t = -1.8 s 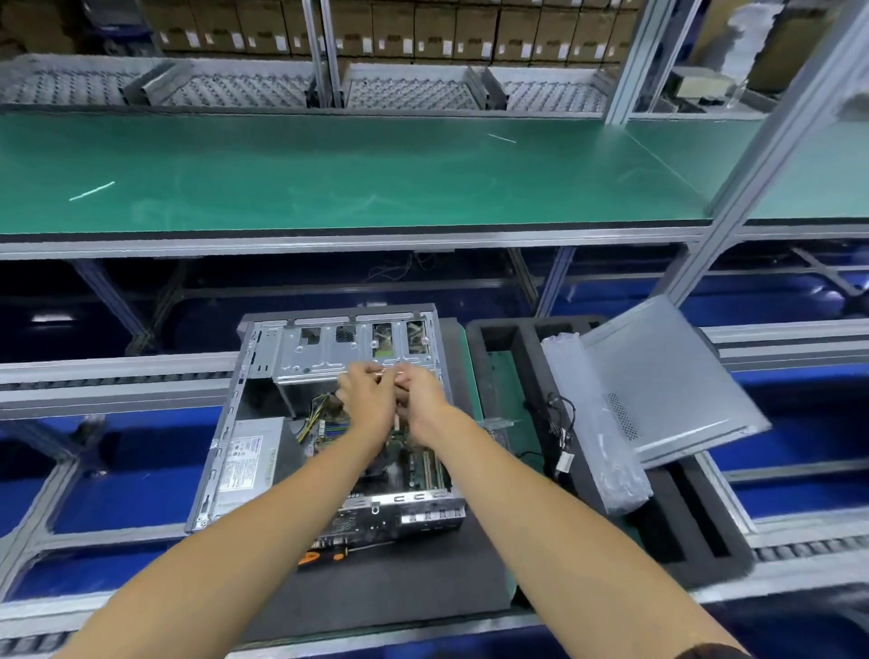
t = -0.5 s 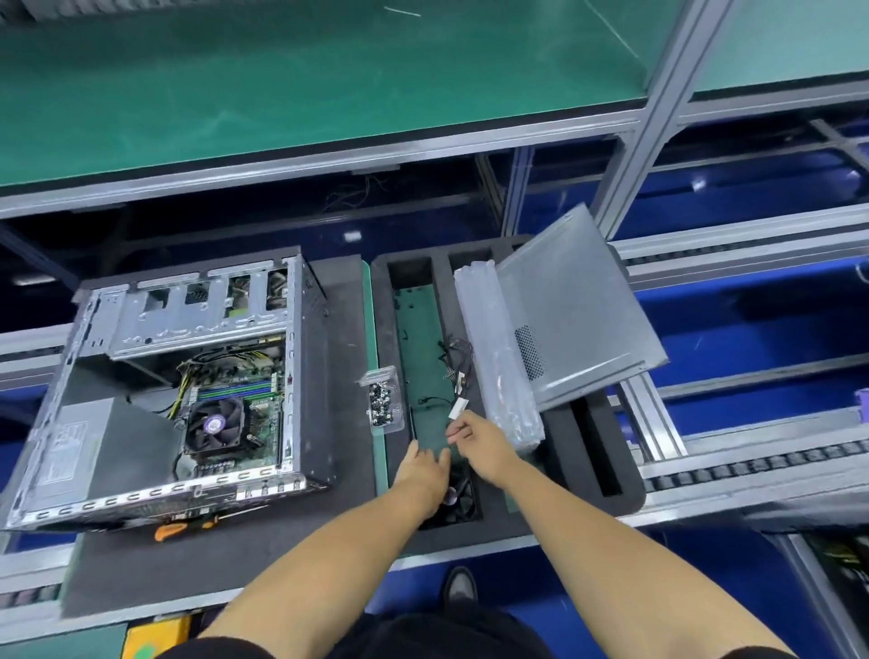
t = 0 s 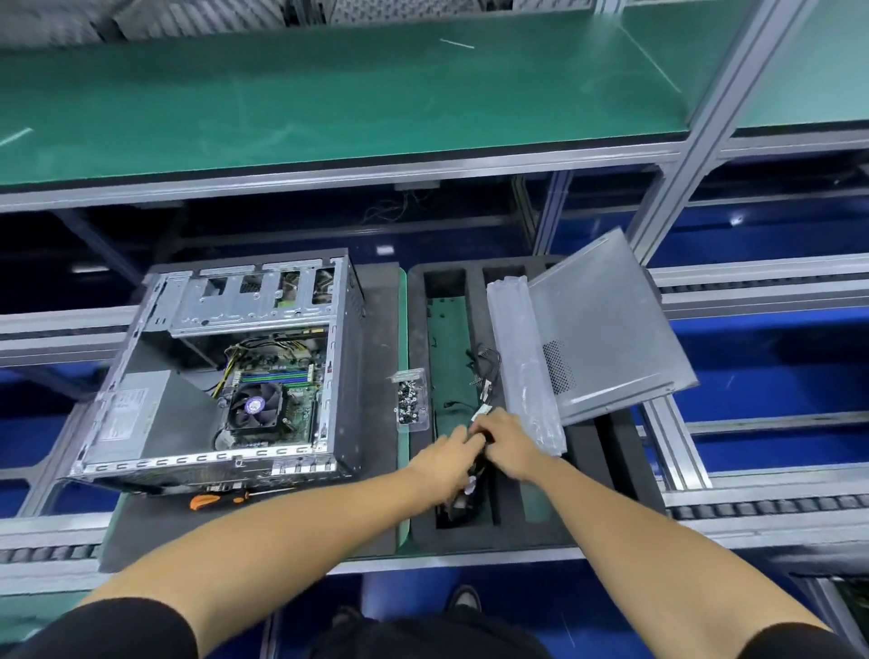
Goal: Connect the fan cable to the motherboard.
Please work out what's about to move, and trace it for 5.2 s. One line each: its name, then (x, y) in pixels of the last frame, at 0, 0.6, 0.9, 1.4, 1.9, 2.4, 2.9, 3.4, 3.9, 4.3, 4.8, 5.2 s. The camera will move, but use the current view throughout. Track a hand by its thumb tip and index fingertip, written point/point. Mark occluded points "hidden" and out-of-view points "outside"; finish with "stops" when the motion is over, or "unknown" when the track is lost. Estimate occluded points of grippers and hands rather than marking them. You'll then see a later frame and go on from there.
small black cooling fan with cable: (464, 492) (351, 373) (243, 406) (244, 440) (224, 457) (217, 466) (220, 471) (217, 462) (214, 453) (219, 463) (208, 465) (216, 462)
left hand: (458, 473)/(468, 449) (332, 326)/(319, 307) (219, 354)/(221, 358) (227, 412)/(239, 419) (214, 446)/(198, 453) (207, 450)/(209, 456) (214, 444)/(214, 452) (213, 424)/(194, 426) (212, 411)/(194, 412) (219, 436)/(208, 441) (208, 450)/(199, 450) (214, 450)/(210, 452)
right hand: (495, 446)/(474, 439) (408, 341)/(388, 326) (303, 352)/(298, 351) (264, 388)/(252, 398) (259, 401)/(256, 412) (255, 398)/(237, 402) (266, 400)/(242, 393) (265, 396)/(244, 389) (261, 396)/(245, 387) (253, 399)/(245, 393) (253, 400)/(245, 397) (253, 397)/(251, 398)

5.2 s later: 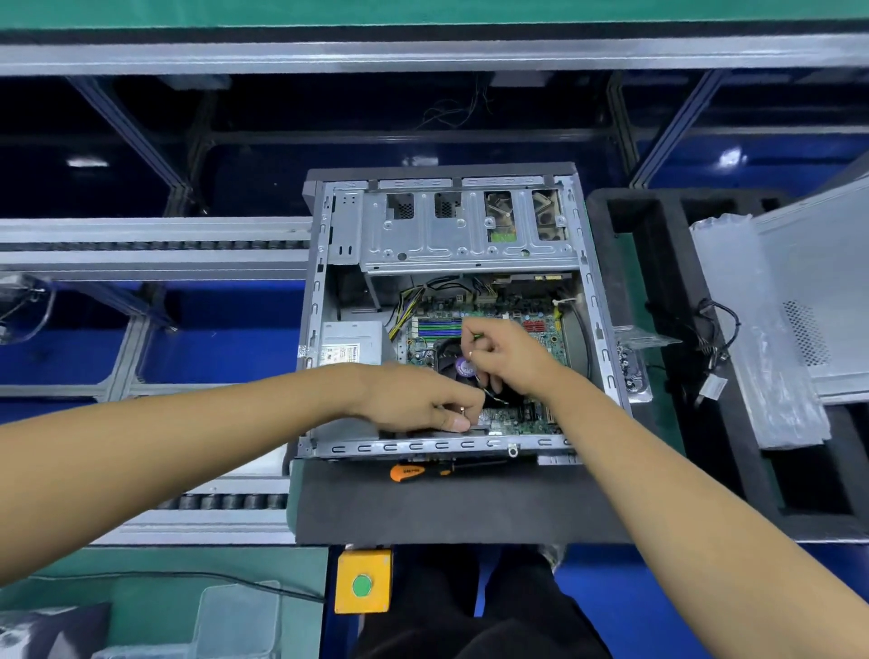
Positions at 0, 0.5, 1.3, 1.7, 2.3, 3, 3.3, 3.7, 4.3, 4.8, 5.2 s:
small black cooling fan with cable: (437, 433) (446, 431) (460, 428) (460, 428) hidden hidden hidden hidden hidden hidden hidden
left hand: (466, 428)/(456, 429) (488, 415)/(477, 386) (493, 358)/(474, 349) (495, 390)/(490, 390) (504, 418)/(499, 410) (504, 417)/(500, 401) (504, 420)/(495, 405) stops
right hand: (472, 356)/(471, 357) (472, 348)/(480, 361) (477, 334)/(480, 339) (499, 309)/(490, 314) (465, 312)/(469, 298) (475, 299)/(481, 292) (475, 297)/(478, 290) (479, 295)/(471, 288) (477, 292)/(472, 288) stops

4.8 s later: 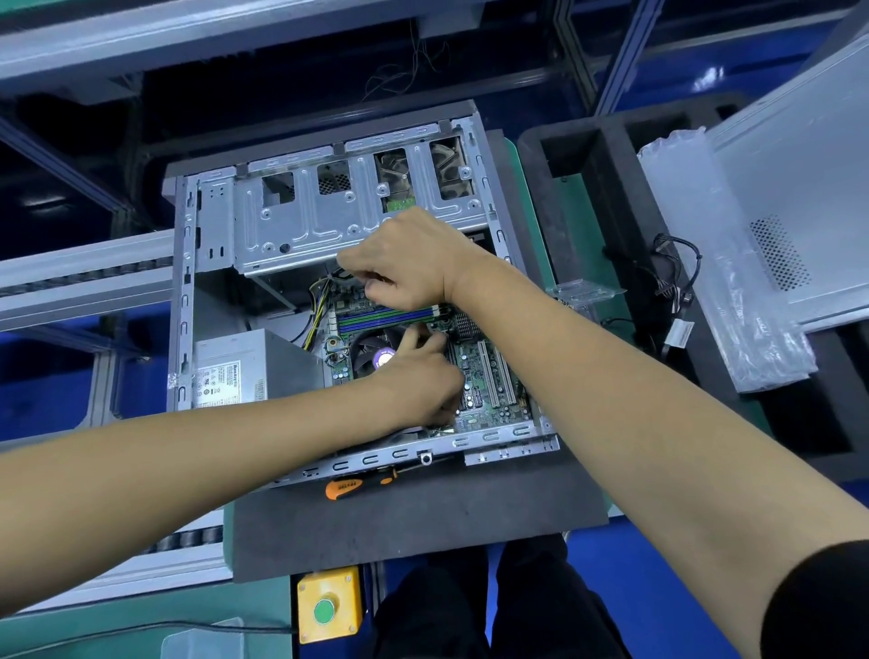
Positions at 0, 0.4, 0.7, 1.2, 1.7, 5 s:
right hand: (369, 276)/(374, 271) (369, 276)/(375, 273) (370, 275)/(373, 271) (369, 272)/(368, 270) (367, 271)/(368, 273) (376, 323)/(395, 319)

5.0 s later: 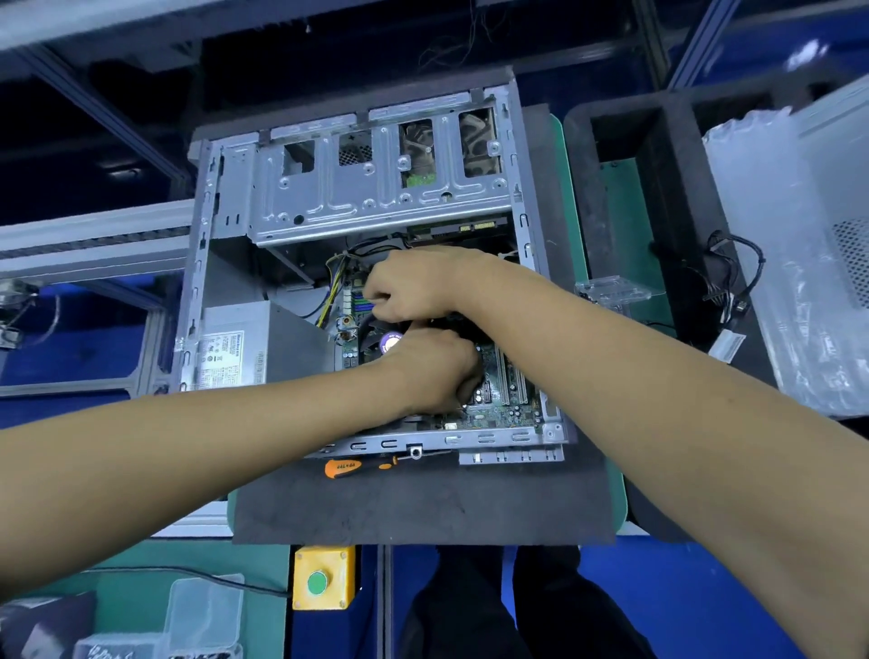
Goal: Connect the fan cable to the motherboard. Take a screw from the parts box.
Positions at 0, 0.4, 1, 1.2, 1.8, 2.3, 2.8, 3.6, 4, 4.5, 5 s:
small clear plastic screw box with hinged lid: (611, 298) (611, 298) (613, 326) (614, 335) (596, 328) (592, 319) (591, 320) (587, 326) stops
right hand: (387, 304)/(405, 302) (381, 306)/(399, 306) (550, 267)/(540, 268) (671, 306)/(661, 267) (642, 305)/(623, 284) (629, 265)/(639, 270) (626, 258)/(626, 268) (615, 241)/(620, 260) (612, 244)/(617, 260) stops

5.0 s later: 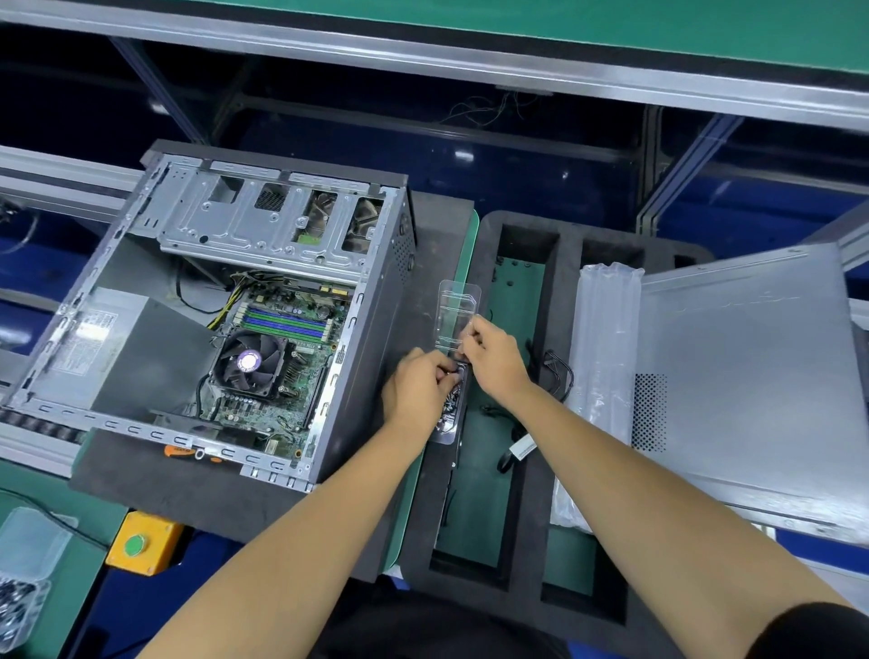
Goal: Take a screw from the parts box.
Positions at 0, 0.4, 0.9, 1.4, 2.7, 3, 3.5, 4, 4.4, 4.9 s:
left hand: (456, 375)/(454, 371) (445, 368)/(444, 366) (421, 376)/(424, 363) (412, 387)/(412, 393) (440, 391)/(442, 389) (422, 394)/(426, 383) (431, 422)/(433, 416) (421, 412)/(433, 406) (425, 401)/(429, 403) (427, 421)/(434, 402)

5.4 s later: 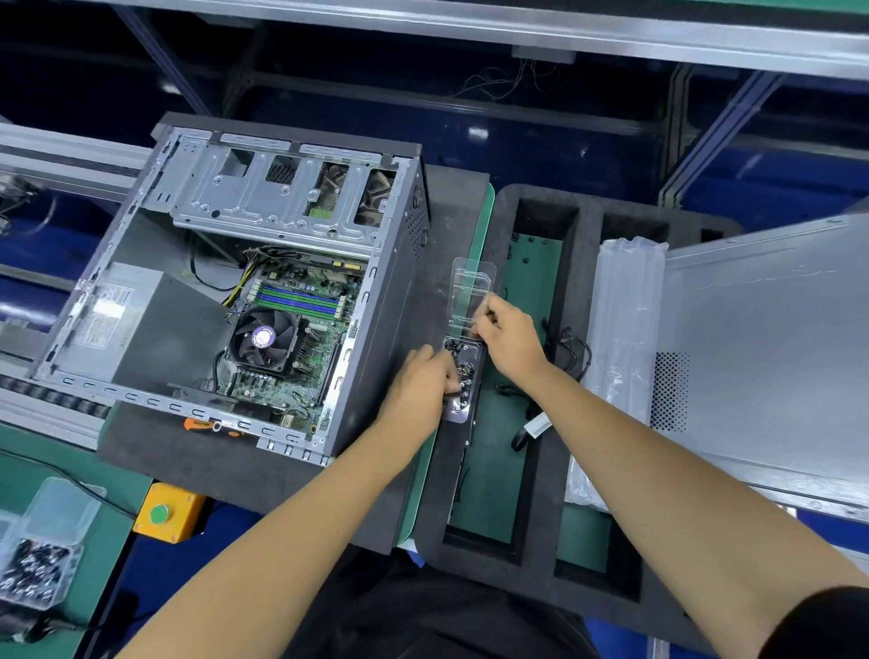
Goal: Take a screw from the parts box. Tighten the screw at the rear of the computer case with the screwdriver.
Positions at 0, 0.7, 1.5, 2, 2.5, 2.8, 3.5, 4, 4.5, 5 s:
small clear plastic screw box with hinged lid: (460, 378) (456, 378) (460, 378) (456, 379) (459, 379) (459, 379) (460, 380) (459, 383) (437, 395) (437, 395)
left hand: (431, 385)/(449, 381) (438, 352)/(446, 358) (439, 369)/(440, 375) (438, 348)/(439, 364) (463, 382)/(454, 382) (440, 380)/(442, 379) (444, 372)/(444, 373) (439, 376)/(435, 399) (360, 497)/(357, 523) (187, 455)/(178, 480)
right hand: (481, 318)/(479, 330) (481, 318)/(478, 329) (480, 319)/(479, 330) (481, 319)/(479, 330) (480, 318)/(479, 330) (480, 319)/(479, 330) (478, 327)/(475, 335) (501, 373)/(478, 332) (456, 443)/(475, 405) (238, 514)/(241, 480)

